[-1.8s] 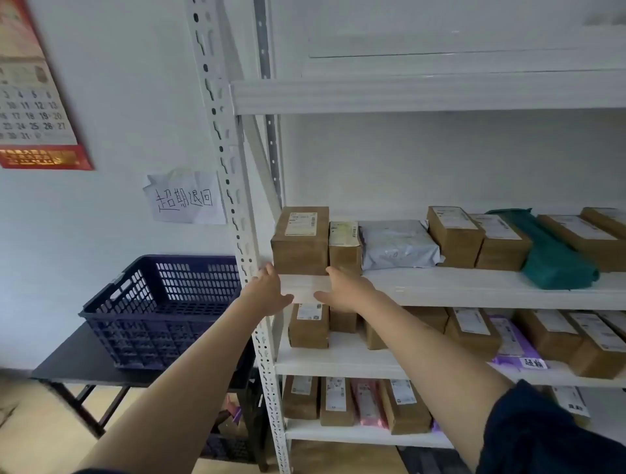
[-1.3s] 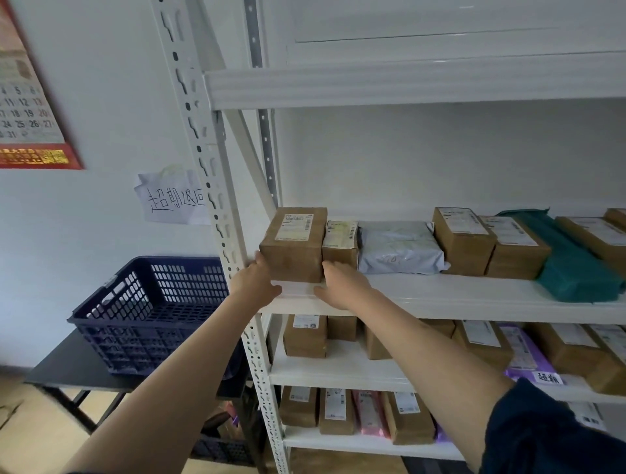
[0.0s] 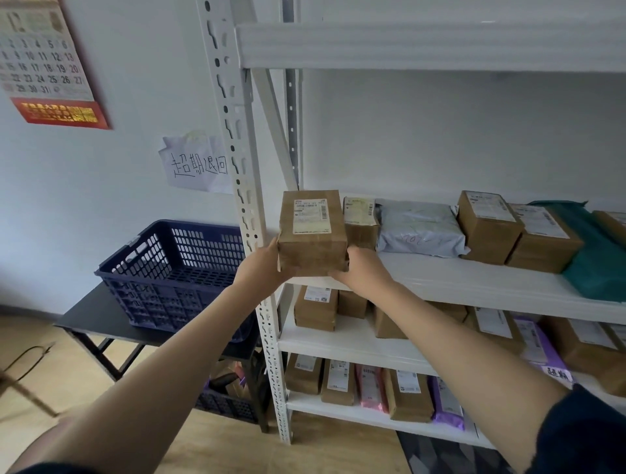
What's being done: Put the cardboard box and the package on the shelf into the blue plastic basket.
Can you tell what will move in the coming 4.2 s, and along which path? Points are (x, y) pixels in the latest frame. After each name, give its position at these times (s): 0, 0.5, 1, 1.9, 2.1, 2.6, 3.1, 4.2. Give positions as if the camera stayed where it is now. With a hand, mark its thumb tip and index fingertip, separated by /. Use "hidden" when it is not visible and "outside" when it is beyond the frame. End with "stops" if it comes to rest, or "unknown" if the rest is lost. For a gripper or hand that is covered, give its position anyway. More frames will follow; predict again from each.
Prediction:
large cardboard box: (312, 232) (313, 229) (310, 229) (309, 219) (311, 217) (305, 215) stops
small cardboard box with yellowish label: (360, 222) (360, 222) (360, 222) (360, 222) (360, 222) (360, 222) (357, 225) (362, 245)
left hand: (298, 267)/(285, 238) (292, 278)/(271, 233) (291, 275)/(271, 234) (295, 249)/(272, 220) (300, 256)/(284, 227) (352, 261)/(343, 259) (351, 254)/(336, 236) (359, 274)/(351, 242)
right hand: (328, 272)/(339, 263) (337, 281)/(342, 268) (335, 277)/(346, 272) (330, 249)/(332, 249) (335, 250)/(334, 250) (379, 260)/(378, 253) (377, 247)/(376, 238) (363, 270)/(368, 251)

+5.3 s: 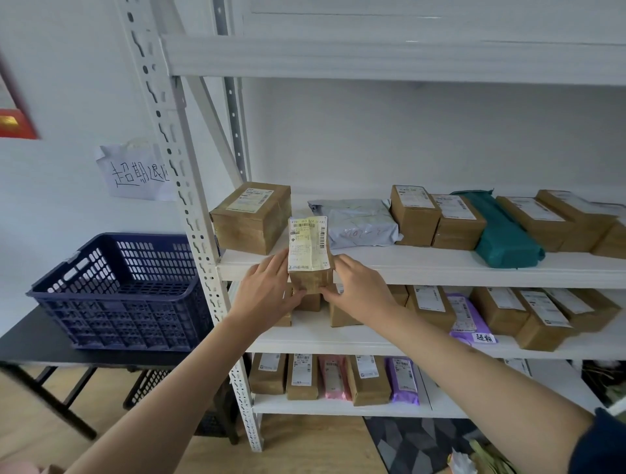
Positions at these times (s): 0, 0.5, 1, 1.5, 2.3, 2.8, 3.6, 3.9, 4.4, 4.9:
small cardboard box with yellowish label: (310, 254) (304, 249) (298, 230) (298, 222) (330, 223) stops
gray plastic package: (358, 222) (358, 222) (358, 222) (358, 222) (358, 222) (355, 219) (370, 251) (366, 251) (368, 241) (370, 244)
left hand: (305, 289)/(292, 248) (301, 276)/(293, 241) (293, 262)/(286, 245) (287, 251)/(282, 244) (341, 258)/(330, 244) (336, 239)/(322, 217) (341, 287)/(330, 256) (329, 286)/(325, 251) (338, 272)/(337, 230) (348, 272)/(343, 245)
right hand: (320, 286)/(324, 261) (306, 276)/(312, 256) (300, 259)/(307, 253) (314, 255)/(317, 244) (394, 257)/(401, 246) (393, 234)/(396, 232) (416, 286)/(419, 281) (413, 292)/(414, 278) (419, 255)/(414, 256) (411, 253)/(415, 243)

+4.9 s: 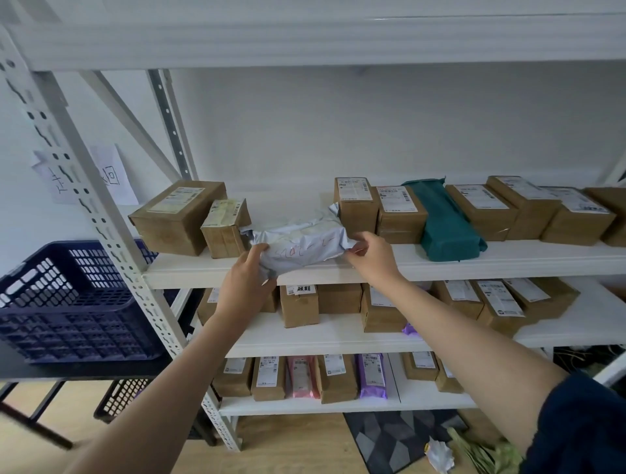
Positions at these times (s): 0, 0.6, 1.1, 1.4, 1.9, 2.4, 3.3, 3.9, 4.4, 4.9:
gray plastic package: (301, 243) (315, 222) (287, 217) (256, 223) (248, 235) (289, 243) (292, 240) (259, 273) (124, 336) outside
left hand: (273, 275)/(266, 247) (304, 288)/(295, 254) (242, 201)/(247, 207) (240, 207)/(228, 208) (206, 246)/(200, 227) (245, 266)/(253, 259) (273, 276)/(262, 250) (240, 320)/(225, 298) (95, 399)/(80, 371) outside
right hand: (343, 252)/(349, 240) (305, 254)/(335, 241) (298, 252)/(313, 223) (281, 265)/(282, 235) (273, 284)/(286, 260) (316, 283)/(323, 258) (324, 276)/(335, 248) (300, 312)/(310, 270) (167, 377)/(186, 320) outside/(28, 331)

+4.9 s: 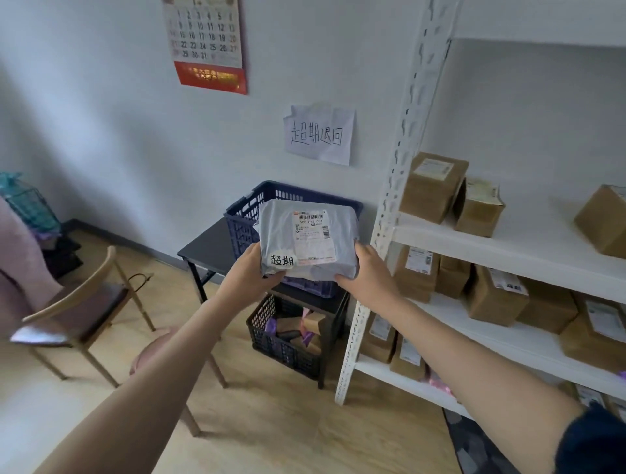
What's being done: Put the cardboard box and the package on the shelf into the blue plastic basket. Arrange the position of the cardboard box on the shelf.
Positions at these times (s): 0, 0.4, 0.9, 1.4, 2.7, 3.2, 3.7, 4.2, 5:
gray plastic package: (307, 239) (278, 202) (285, 181) (298, 201) (319, 237) stops
left hand: (285, 273)/(277, 249) (261, 227)/(256, 209) (270, 195)/(267, 186) (283, 208)/(282, 205) (297, 246)/(302, 238) (290, 207)/(292, 201) (283, 197)/(281, 188) (315, 218)/(316, 203) (518, 296)/(509, 280)
right hand: (332, 274)/(348, 243) (296, 231)/(308, 209) (296, 203)/(309, 187) (300, 217)/(314, 210) (321, 249)/(336, 246) (312, 212)/(324, 204) (312, 202)/(323, 195) (346, 228)/(356, 220) (621, 331)/outside

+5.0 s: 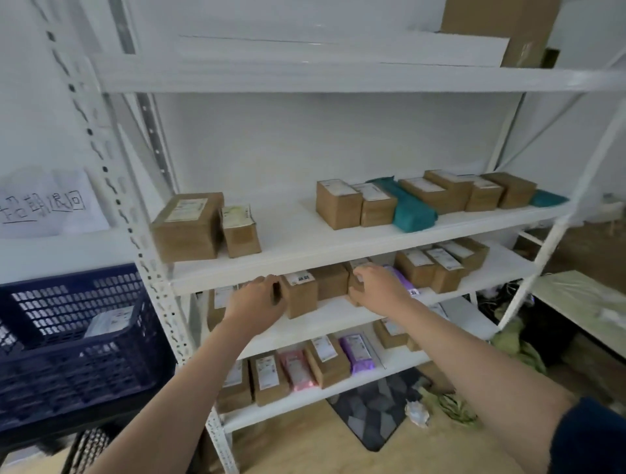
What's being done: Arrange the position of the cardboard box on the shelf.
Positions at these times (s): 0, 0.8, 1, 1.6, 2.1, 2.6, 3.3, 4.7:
tall narrow cardboard box: (338, 203) (338, 203) (338, 203) (335, 200) (331, 182) (328, 188) (284, 207) (284, 203)
left hand: (285, 298)/(277, 286) (332, 228)/(321, 218) (335, 225)/(322, 212) (338, 223)/(323, 211) (331, 214)/(318, 190) (328, 217)/(314, 196) (288, 233)/(271, 221) (356, 213)/(344, 204)
right hand: (350, 287)/(354, 273) (358, 230)/(362, 228) (360, 223)/(362, 226) (347, 219)/(347, 216) (346, 208)/(343, 196) (342, 212)/(340, 201) (302, 229)/(299, 221) (381, 204)/(389, 202)

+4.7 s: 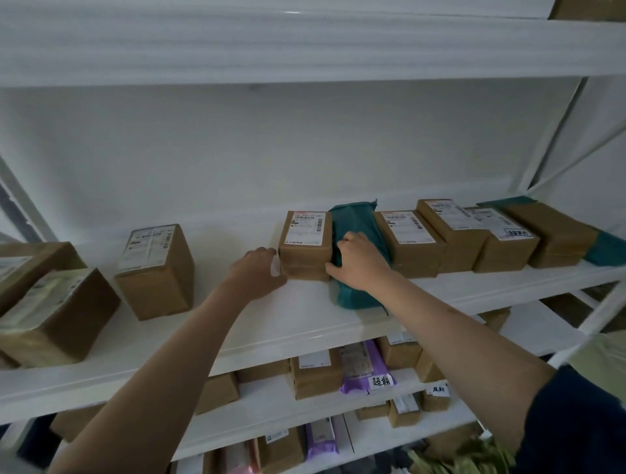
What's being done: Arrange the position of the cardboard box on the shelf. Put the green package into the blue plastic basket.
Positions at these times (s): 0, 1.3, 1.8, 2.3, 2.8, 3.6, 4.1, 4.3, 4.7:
short cardboard box with white label: (306, 244) (237, 236) (230, 262) (211, 268) stops
green plastic package: (356, 244) (356, 244) (356, 244) (356, 244) (356, 244) (372, 258) (335, 247) (313, 246) (289, 251)
left hand: (286, 276)/(274, 256) (220, 280)/(212, 255) (214, 304)/(209, 289) (185, 313)/(179, 319) (292, 307)/(282, 294) (354, 298)/(345, 267) (322, 311)/(310, 287) (289, 306)/(274, 276) (262, 291)/(254, 274)
right hand: (325, 264)/(341, 259) (260, 267)/(268, 243) (249, 289)/(255, 270) (241, 298)/(251, 289) (346, 289)/(348, 267) (394, 303)/(401, 310) (345, 279)/(342, 254) (319, 276)/(312, 247) (293, 280)/(289, 259)

